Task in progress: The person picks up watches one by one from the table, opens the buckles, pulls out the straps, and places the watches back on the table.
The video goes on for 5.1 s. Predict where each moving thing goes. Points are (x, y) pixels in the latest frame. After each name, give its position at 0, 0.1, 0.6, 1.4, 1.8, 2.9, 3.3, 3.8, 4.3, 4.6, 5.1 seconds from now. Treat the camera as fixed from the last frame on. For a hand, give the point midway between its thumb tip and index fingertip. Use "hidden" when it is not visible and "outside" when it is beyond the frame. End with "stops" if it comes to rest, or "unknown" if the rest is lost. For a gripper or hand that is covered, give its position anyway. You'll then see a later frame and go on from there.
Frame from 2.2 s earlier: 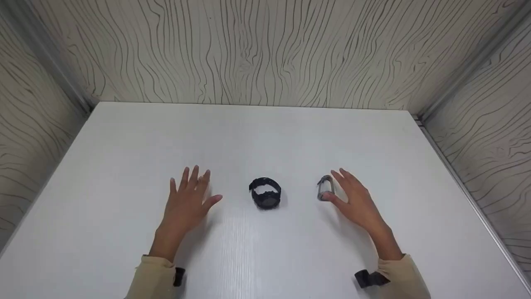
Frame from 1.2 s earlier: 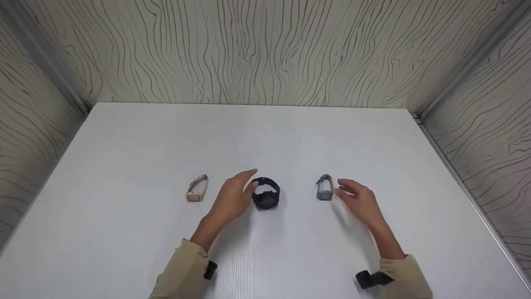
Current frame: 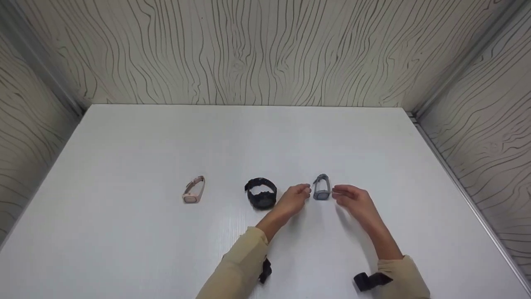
blue-gray wristwatch: (322, 189) (322, 189) (322, 189) (325, 187) (323, 181) (292, 185) (286, 187) (285, 186) (281, 186) stops
left hand: (316, 195) (318, 195) (320, 198) (323, 196) (322, 193) (292, 196) (284, 197) stops
right hand: (342, 199) (342, 200) (341, 200) (342, 199) (339, 194) (312, 200) (307, 199) (301, 193) (296, 192) (296, 194) (294, 196)

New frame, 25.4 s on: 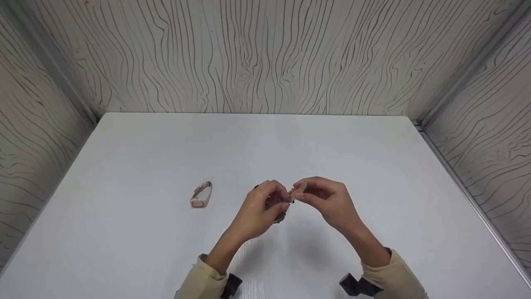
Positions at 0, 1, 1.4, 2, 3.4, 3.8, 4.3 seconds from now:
left hand: (294, 209) (294, 207) (292, 206) (291, 205) (274, 194) stops

